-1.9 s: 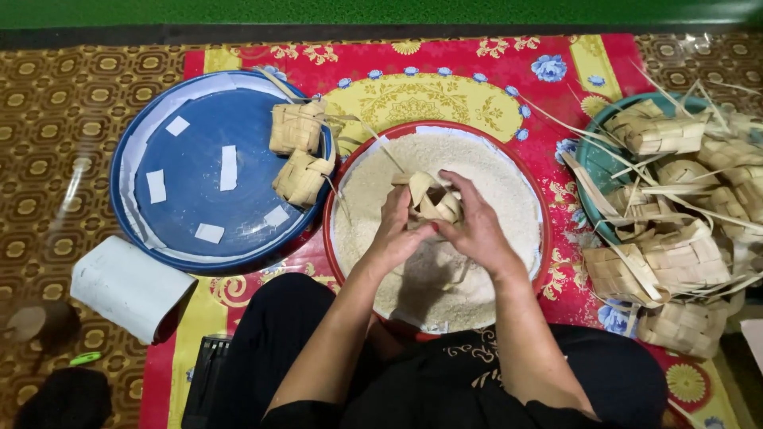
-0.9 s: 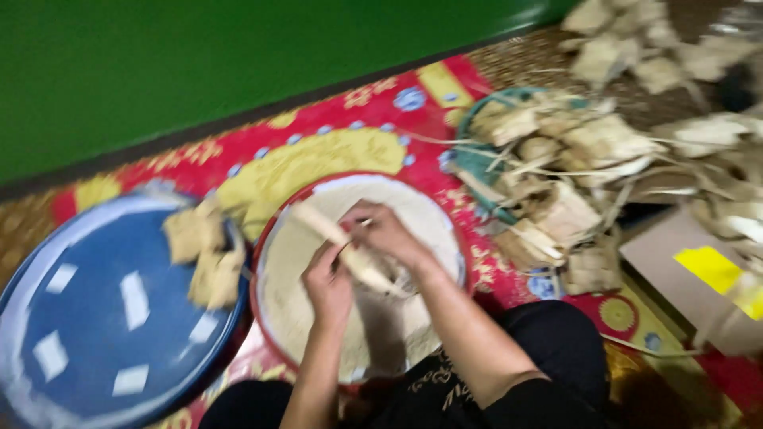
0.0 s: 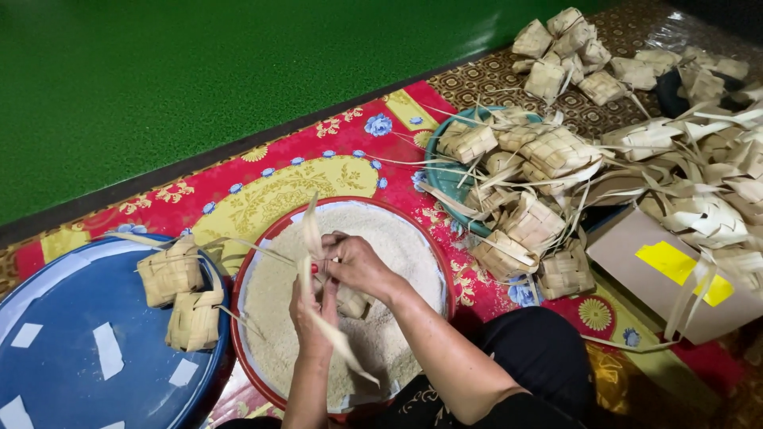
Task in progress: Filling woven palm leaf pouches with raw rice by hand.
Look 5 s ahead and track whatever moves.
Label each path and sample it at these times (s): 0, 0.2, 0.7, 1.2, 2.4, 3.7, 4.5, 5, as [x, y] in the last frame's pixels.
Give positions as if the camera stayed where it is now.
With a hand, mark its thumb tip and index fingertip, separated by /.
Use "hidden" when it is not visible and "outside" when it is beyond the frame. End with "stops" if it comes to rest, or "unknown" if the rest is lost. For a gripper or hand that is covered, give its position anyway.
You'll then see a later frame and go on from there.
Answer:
woven palm leaf pouch with long tails: [343, 292] [338, 294] [287, 289] [62, 326] [92, 274] [64, 321] stops
woven palm leaf pouch: [532, 223] [532, 223] [532, 223] [532, 223] [532, 223] [413, 246] [309, 317] [310, 339]
left hand: [333, 283]/[318, 263] [330, 284]/[322, 261] [260, 282]/[260, 282] [1, 321]/[2, 309] [90, 301]/[53, 284] [341, 349]/[315, 327] [317, 362]/[272, 333] [335, 370]/[269, 324]
right hand: [317, 272]/[310, 270] [315, 266]/[308, 263] [335, 264]/[329, 239] [353, 287]/[343, 272] [328, 294]/[313, 288] [425, 280]/[428, 251] [333, 326]/[324, 300] [337, 352]/[314, 315]

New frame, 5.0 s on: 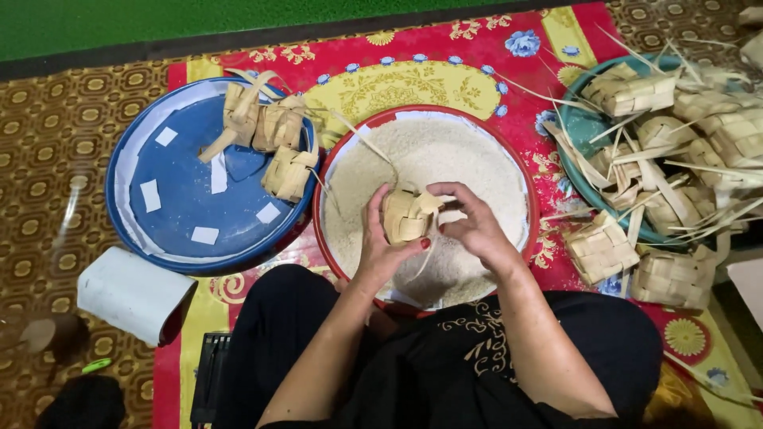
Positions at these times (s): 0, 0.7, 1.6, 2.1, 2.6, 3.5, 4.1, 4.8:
woven palm leaf pouch: [409, 216] [421, 242] [413, 238] [411, 237] [387, 224] [407, 217] [415, 219] [415, 216]
left hand: [432, 242]/[387, 183] [418, 261]/[413, 204] [439, 253]/[420, 206] [441, 262]/[430, 203] [437, 240]/[396, 183] [438, 233]/[416, 187] stops
right hand: [438, 228]/[431, 188] [436, 236]/[422, 198] [432, 217]/[432, 200] [440, 214]/[441, 195] [457, 205]/[476, 190] [476, 128]/[458, 137] [481, 182]/[469, 183] [469, 195]/[471, 189]

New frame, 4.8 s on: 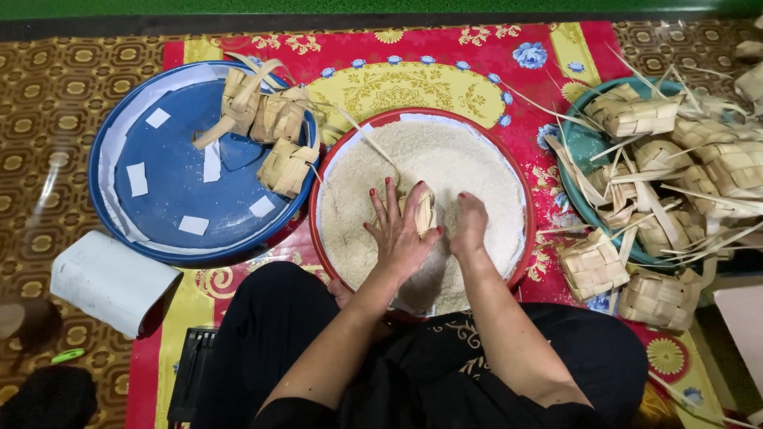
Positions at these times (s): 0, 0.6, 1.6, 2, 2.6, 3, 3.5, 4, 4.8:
right hand: [467, 196]/[468, 191] [499, 142]/[476, 150] [482, 147]/[463, 151] [472, 192]/[455, 192] [488, 148]/[461, 154] [468, 194]/[459, 197] [493, 144]/[472, 151] [466, 193]/[456, 194] [451, 188]/[450, 187]

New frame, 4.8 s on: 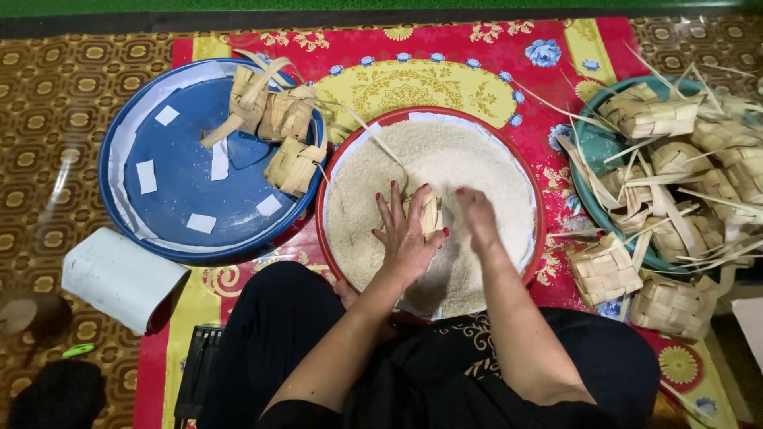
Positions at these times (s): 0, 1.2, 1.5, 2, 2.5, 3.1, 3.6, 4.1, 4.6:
woven palm leaf pouch: [427, 212] [425, 215] [424, 215] [425, 215] [423, 212] [423, 215] [424, 214] [422, 215] [414, 203]
left hand: [446, 232]/[428, 188] [442, 234]/[426, 191] [443, 235]/[426, 192] [444, 236]/[426, 192] [442, 235]/[425, 192] [444, 235]/[424, 192] [442, 233]/[423, 189] [442, 231]/[419, 187] [433, 211]/[407, 173]
right hand: [460, 190]/[459, 189] [482, 194]/[468, 197] [505, 149]/[481, 153] [467, 200]/[464, 199] [504, 145]/[482, 149] [473, 192]/[460, 195] [487, 159]/[466, 163] [477, 181]/[464, 178] [435, 266]/[435, 245]

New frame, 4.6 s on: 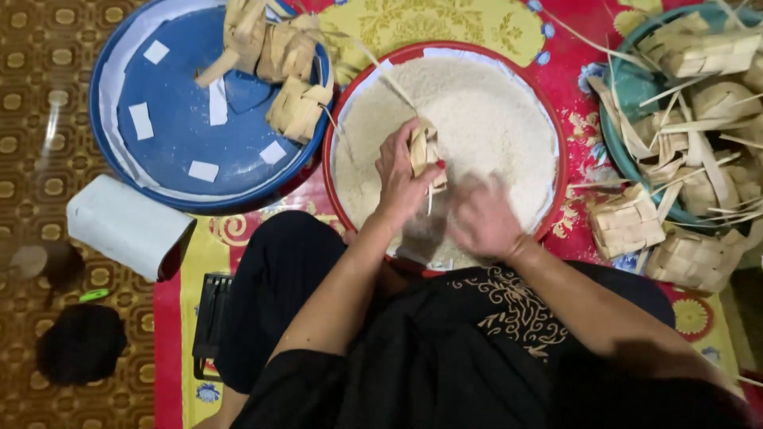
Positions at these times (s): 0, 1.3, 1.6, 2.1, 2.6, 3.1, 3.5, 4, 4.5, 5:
woven palm leaf pouch: [424, 155] [436, 172] [442, 169] [440, 170] [441, 170] [436, 170] [439, 170] [436, 168] [442, 173] [438, 169]
left hand: [445, 163]/[418, 120] [464, 182]/[451, 136] [462, 194]/[452, 141] [464, 192]/[449, 140] [462, 188]/[445, 138] stops
right hand: [446, 222]/[446, 200] [489, 147]/[490, 130] [496, 142]/[483, 137] [533, 99]/[509, 106] [497, 143]/[482, 140] [522, 100]/[499, 105] [484, 151]/[475, 150] [520, 95]/[503, 96] [490, 146]/[474, 145] [522, 104]/[493, 104]

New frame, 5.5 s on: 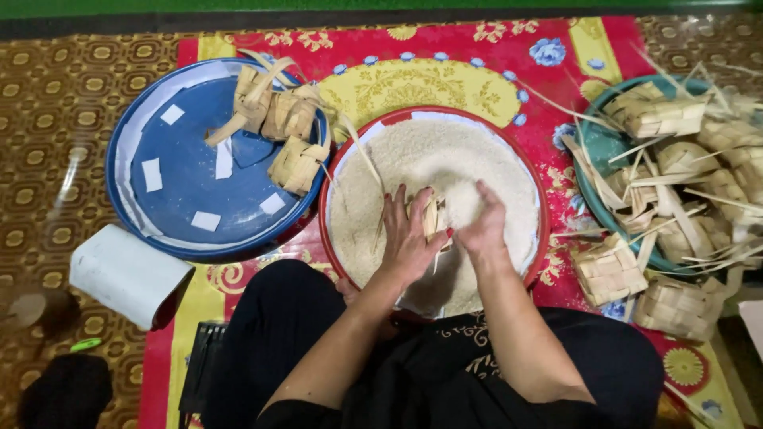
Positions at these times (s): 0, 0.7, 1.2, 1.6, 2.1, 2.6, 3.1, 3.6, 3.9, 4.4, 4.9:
left hand: [447, 234]/[429, 190] [444, 234]/[428, 190] [441, 232]/[426, 188] [450, 234]/[420, 194] [449, 226]/[419, 191] [459, 239]/[432, 196] [455, 245]/[427, 196] [455, 258]/[428, 190] [450, 258]/[431, 190] [433, 221]/[434, 194] [431, 217]/[425, 197]
right hand: [484, 189]/[469, 187] [464, 196]/[467, 195] [501, 151]/[481, 155] [445, 192]/[437, 200] [434, 202]/[438, 183] [444, 177]/[444, 181] [439, 219]/[452, 196] [443, 209]/[441, 206] [449, 230]/[445, 220] [447, 224]/[443, 218] [428, 249]/[436, 214]

